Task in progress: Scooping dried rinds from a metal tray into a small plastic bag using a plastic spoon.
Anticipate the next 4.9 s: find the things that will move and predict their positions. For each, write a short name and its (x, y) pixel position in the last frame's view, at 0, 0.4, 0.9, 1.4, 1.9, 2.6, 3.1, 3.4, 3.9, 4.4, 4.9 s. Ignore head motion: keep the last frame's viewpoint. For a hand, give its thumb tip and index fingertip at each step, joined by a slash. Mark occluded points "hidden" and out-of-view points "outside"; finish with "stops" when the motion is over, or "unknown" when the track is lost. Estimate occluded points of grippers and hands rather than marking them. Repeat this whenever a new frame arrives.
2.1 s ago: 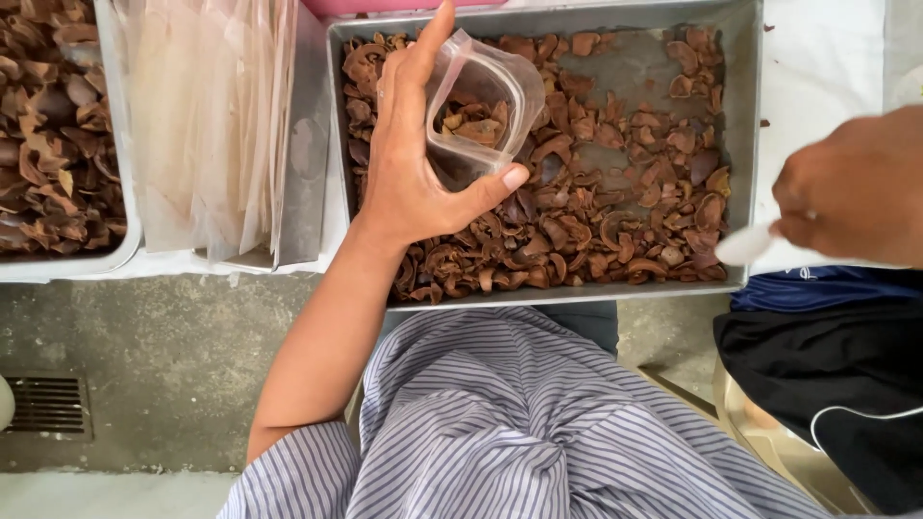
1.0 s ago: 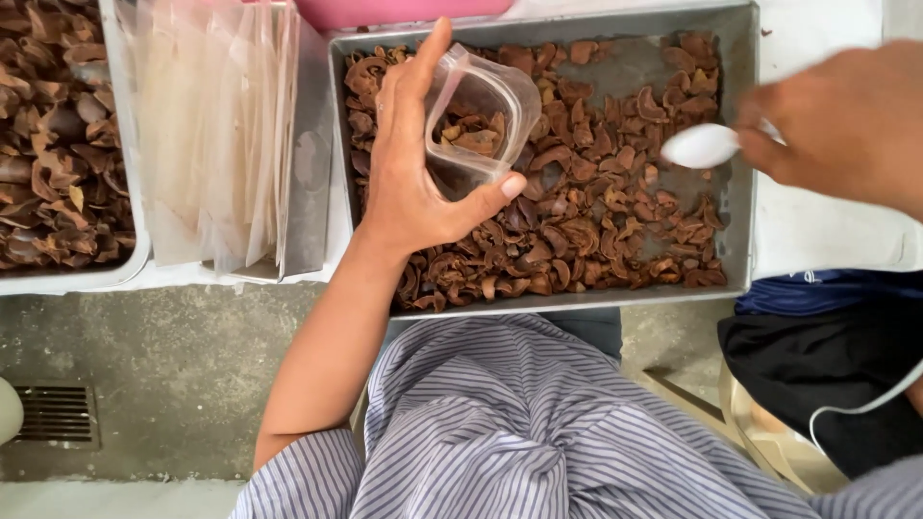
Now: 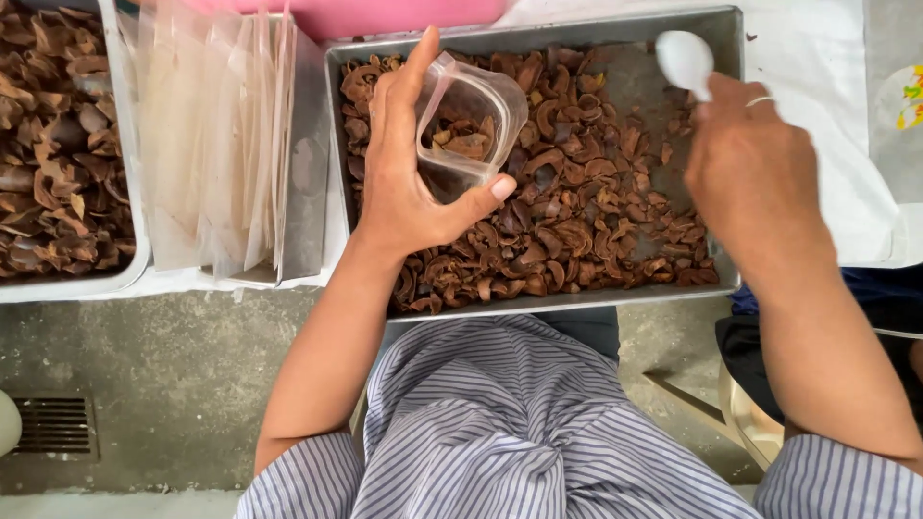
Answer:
white plastic spoon: (698, 84) (650, 80) (592, 116) (595, 90) (581, 96) (605, 90) (710, 85) (638, 112) (555, 118) (546, 110) (551, 118)
small clear plastic bag: (470, 125) (472, 125) (476, 122) (476, 119) (476, 122) (488, 129) (463, 123) (454, 124) stops
left hand: (508, 181)/(426, 40) (511, 182)/(430, 41) (513, 179)/(433, 37) (512, 175)/(433, 35) (514, 179)/(437, 35) (525, 190)/(452, 45) (507, 179)/(433, 51) (494, 167)/(422, 56) (496, 168)/(424, 52) (494, 166)/(422, 53) (490, 173)/(417, 53)
right hand: (709, 123)/(711, 105) (664, 98)/(663, 86) (607, 117)/(623, 121) (659, 50)/(620, 71) (656, 52)/(619, 71) (719, 61)/(654, 54) (822, 29)/(767, 58) (713, 51)/(674, 82) (615, 72)/(582, 97) (607, 68)/(572, 91) (617, 72)/(584, 95)

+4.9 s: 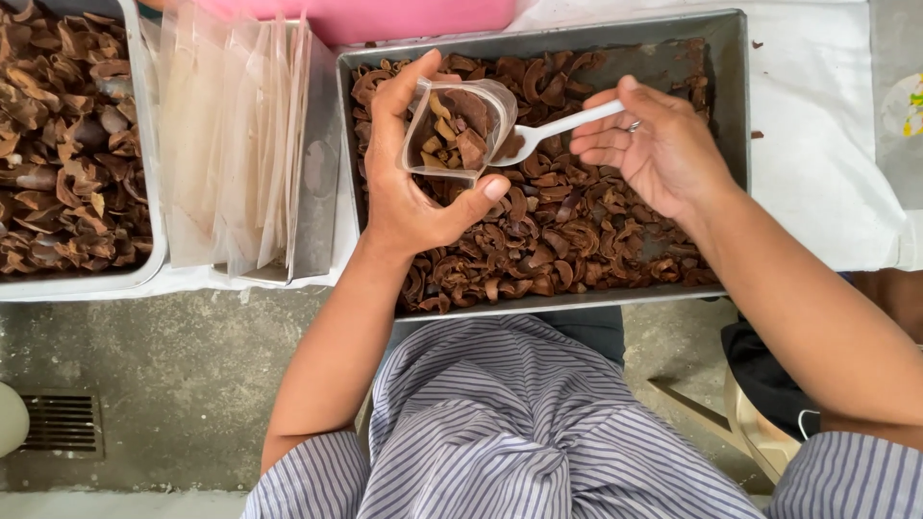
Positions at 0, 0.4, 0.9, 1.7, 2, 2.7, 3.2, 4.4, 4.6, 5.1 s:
white plastic spoon: (557, 127) (668, 37) (517, 166) (653, 110) (697, 145) (571, 158) (597, 141) (696, 102) (695, 103) (578, 132)
small clear plastic bag: (459, 130) (476, 136) (482, 140) (459, 144) (462, 144) (468, 145) (476, 149) stops
left hand: (497, 180)/(427, 65) (516, 189)/(443, 62) (518, 184)/(454, 72) (502, 186)/(434, 78) (503, 180)/(433, 74) (505, 183)/(440, 76) (515, 196)/(450, 78) (516, 184)/(454, 72) stops
right hand: (622, 83)/(589, 105) (852, 2)/(733, 25) (564, 181)/(542, 158) (777, 142)/(768, 127) (763, 69)/(723, 109) (613, 105)/(587, 135) (671, 67)/(636, 97) (811, 50)/(774, 63) (758, 43)/(723, 81) (631, 84)/(600, 112)

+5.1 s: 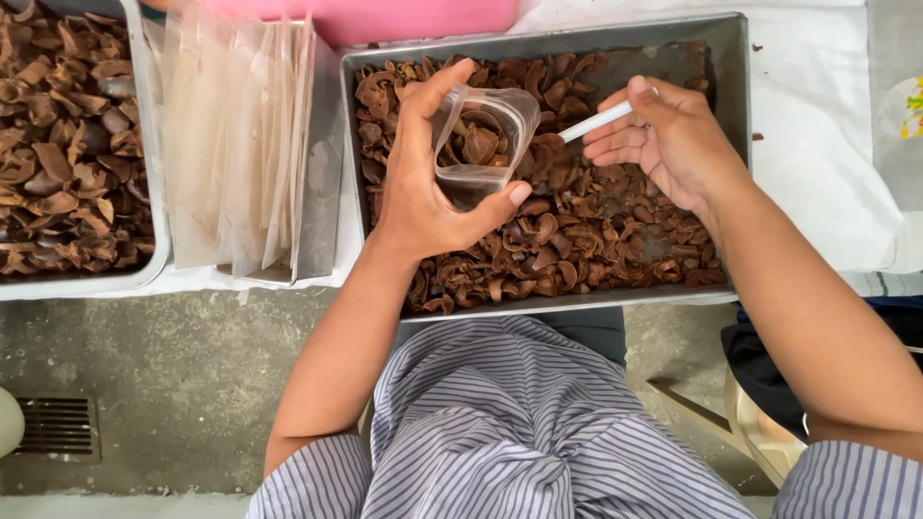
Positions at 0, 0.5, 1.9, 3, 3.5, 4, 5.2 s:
white plastic spoon: (580, 130) (606, 115) hidden (671, 156) (681, 160) (659, 153) (647, 157)
right hand: (633, 82)/(602, 109) (680, 56)/(651, 78) (816, 197)/(820, 99) (679, 163)/(650, 153) (673, 174)/(646, 161) (673, 176)/(649, 163) (677, 155)/(660, 150)

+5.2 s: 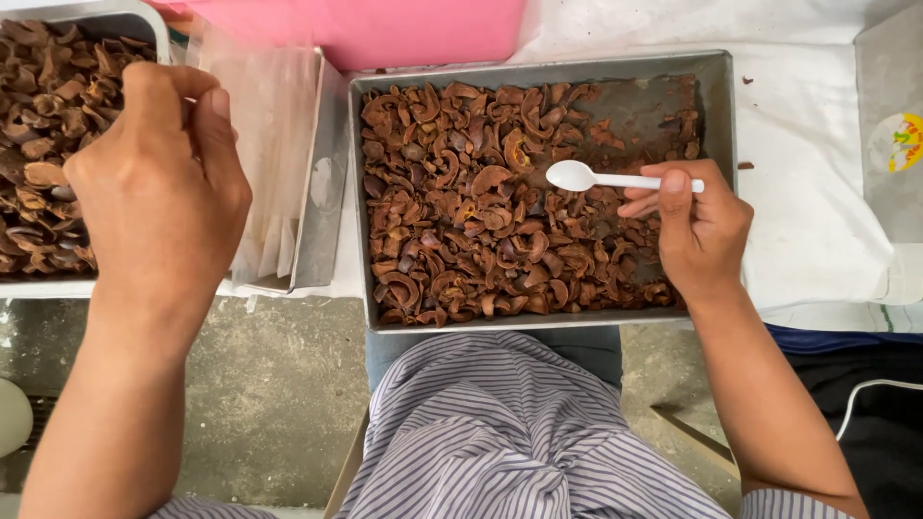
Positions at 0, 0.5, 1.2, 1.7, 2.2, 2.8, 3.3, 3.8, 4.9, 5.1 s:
white plastic spoon: (617, 180) (613, 191) (613, 191) (613, 191) (613, 191) (613, 191) (613, 191) (606, 182) (549, 143) (604, 135)
small clear plastic bag: hidden (484, 156) (571, 146) (572, 147) (579, 130) (574, 202) (509, 177) (511, 172) (501, 161) (501, 157)
left hand: (205, 85)/(202, 102) (432, 133)/(422, 162) (568, 182)/(550, 97) (558, 161)/(543, 128) (550, 174)/(564, 159) (607, 263)/(577, 125) (538, 206)/(441, 81) (521, 207)/(452, 86) (517, 188)/(429, 64) (521, 190)/(429, 67)
right hand: (665, 180)/(650, 174) (650, 228)/(681, 194) (576, 181)/(594, 189) (547, 227)/(597, 223) (618, 166)/(583, 130) (615, 196)/(581, 172) (626, 196)/(635, 162) (621, 203)/(629, 189) (576, 154)/(569, 144) (634, 147)/(620, 137)

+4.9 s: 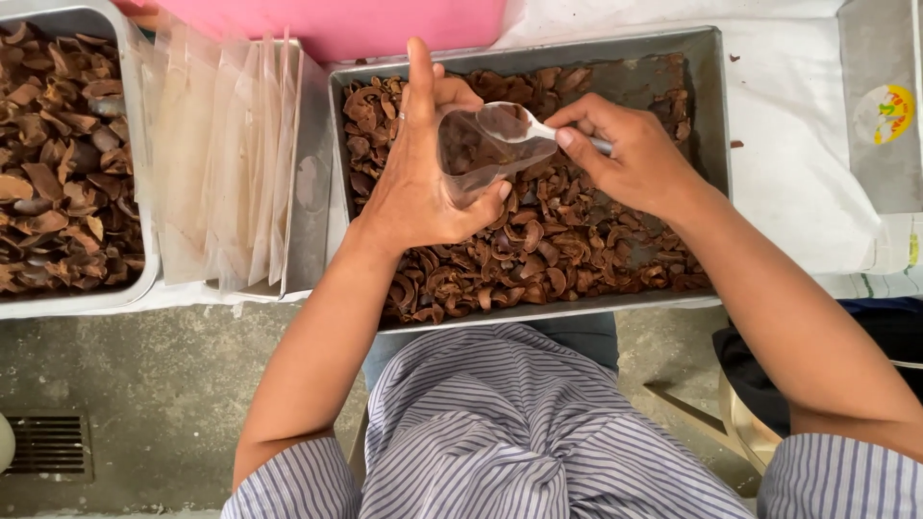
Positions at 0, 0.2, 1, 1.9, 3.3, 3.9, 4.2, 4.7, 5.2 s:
white plastic spoon: (542, 131) (602, 121) (635, 136) (540, 191) (672, 134) (530, 166) (590, 157) (557, 133) (544, 127)
right hand: (564, 140)/(556, 130) (623, 131)/(609, 121) (686, 141)/(702, 114) (550, 200)/(550, 185) (705, 133)/(722, 118) (547, 170)/(545, 159) (620, 155)/(612, 147) (617, 114)/(622, 85) (620, 120)/(639, 105)

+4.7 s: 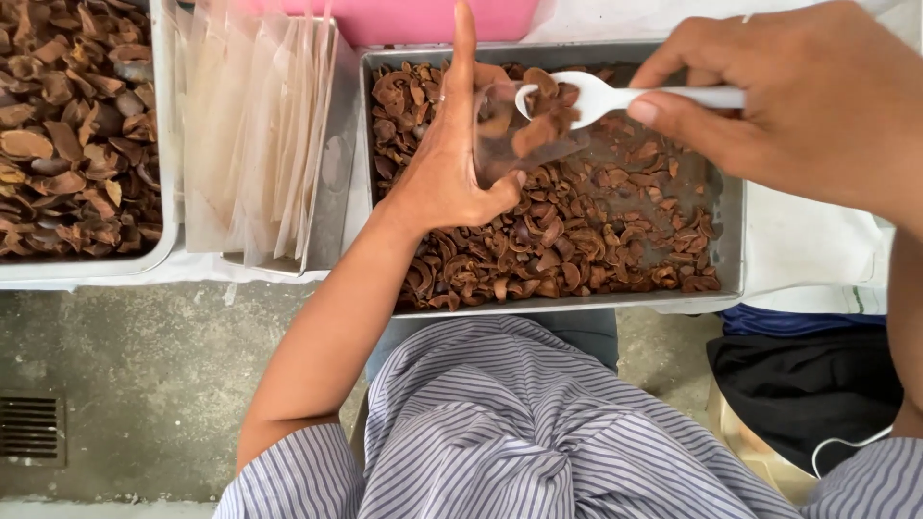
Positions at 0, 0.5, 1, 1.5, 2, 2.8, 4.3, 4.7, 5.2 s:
white plastic spoon: (627, 98) (622, 97) (570, 47) (578, 63) (560, 90) (705, 112) (704, 139) (617, 128) (667, 198)
small clear plastic bag: (525, 130) (523, 130) (523, 111) (518, 125) (533, 124) (531, 135) (561, 135) (561, 129) (557, 123)
left hand: (525, 162)/(457, 20) (513, 163)/(457, 17) (546, 189)/(525, 106) (505, 174)/(494, 145) (523, 127)/(517, 132) (498, 144)/(512, 88) (520, 133)/(536, 91) (530, 131)/(545, 83) (511, 119)/(528, 76)
right hand: (647, 107)/(651, 81) (647, 114)/(666, 101) (555, 92)/(581, 110) (556, 97)/(583, 120) (550, 106)/(587, 137) (729, 125)/(733, 132) (739, 125)/(731, 140) (646, 125)/(700, 148) (671, 198)/(687, 199)

